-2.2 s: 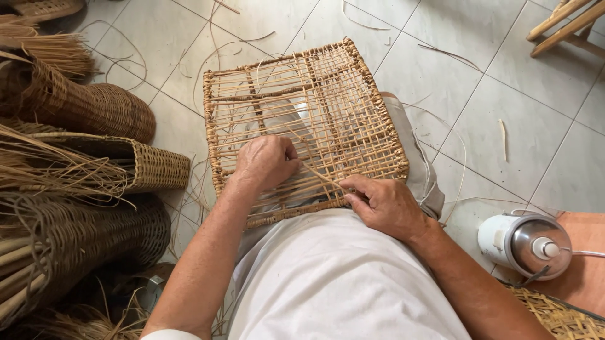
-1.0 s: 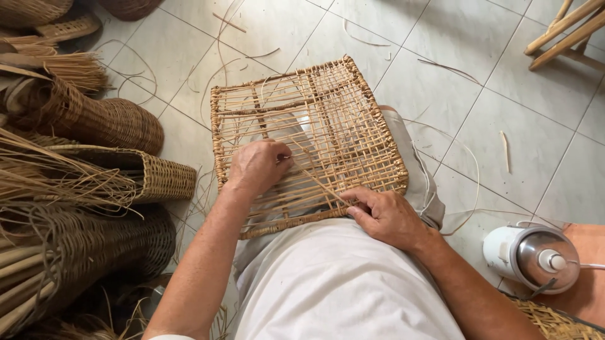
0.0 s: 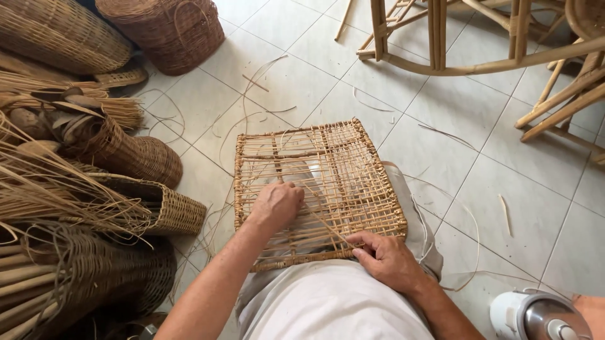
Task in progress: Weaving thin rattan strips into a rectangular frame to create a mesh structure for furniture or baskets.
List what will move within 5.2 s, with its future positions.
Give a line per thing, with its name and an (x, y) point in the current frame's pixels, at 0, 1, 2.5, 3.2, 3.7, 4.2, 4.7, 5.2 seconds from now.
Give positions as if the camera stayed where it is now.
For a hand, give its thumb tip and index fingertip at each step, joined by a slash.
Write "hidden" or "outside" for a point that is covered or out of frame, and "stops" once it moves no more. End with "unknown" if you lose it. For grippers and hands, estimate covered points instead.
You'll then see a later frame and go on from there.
left hand: (301, 200)/(295, 199) (301, 204)/(298, 203) (295, 198)/(293, 196) (289, 190)/(291, 187) (291, 190)/(294, 188) (294, 190)/(292, 188) (293, 188)/(293, 185) (290, 182)/(290, 180)
right hand: (359, 254)/(348, 242) (358, 254)/(346, 244) (365, 263)/(354, 256) (354, 256)/(342, 242) (370, 266)/(356, 257) (370, 266)/(358, 259) (366, 264)/(354, 255) (366, 265)/(354, 253)

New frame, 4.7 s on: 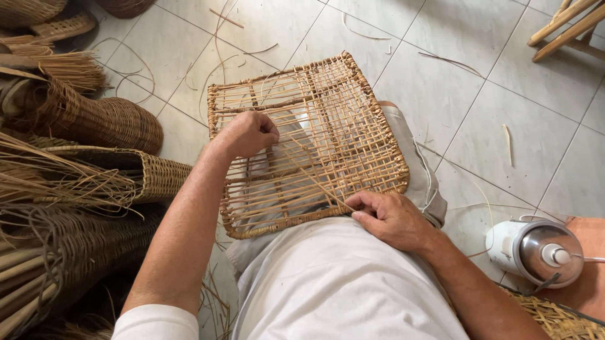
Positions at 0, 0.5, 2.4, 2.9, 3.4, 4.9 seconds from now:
rectangular woven rattan frame: (307, 143) (306, 144) (301, 149) (301, 149) (303, 153) (326, 160)
long thin rattan strip: (310, 176) (308, 175) (344, 187) (332, 181) (331, 189) (386, 182)
left hand: (276, 143)/(276, 140) (272, 137)/(272, 134) (212, 123)/(209, 127) (216, 141)/(186, 114) (255, 138)/(243, 132) (160, 76)/(141, 60)
right hand: (358, 218)/(346, 209) (358, 219)/(345, 207) (438, 190)/(435, 186) (516, 88)/(522, 81) (519, 120)/(472, 106) (381, 153)/(403, 127)

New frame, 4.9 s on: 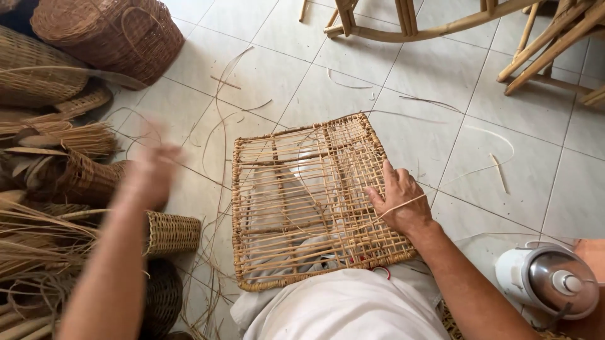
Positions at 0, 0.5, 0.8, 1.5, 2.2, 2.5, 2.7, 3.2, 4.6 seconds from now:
long thin rattan strip: (378, 217) (379, 221) (327, 244) (283, 221) (318, 255) (262, 201) (237, 185) (283, 234) (269, 191)
left hand: (156, 140)/(139, 127) (260, 177)/(252, 175) (236, 150)/(236, 149) (209, 150)/(217, 150) (242, 190)/(246, 176) (149, 102)/(152, 104) (85, 68)/(90, 69) (256, 179)/(245, 176) (278, 230)/(273, 225)
right hand: (369, 190)/(387, 164) (369, 191)/(387, 164) (369, 191)/(387, 165) (370, 197)/(390, 167) (374, 190)/(392, 166) (373, 192)/(391, 167) (373, 193)/(391, 167) (341, 203)/(337, 177) (313, 192)/(303, 185)

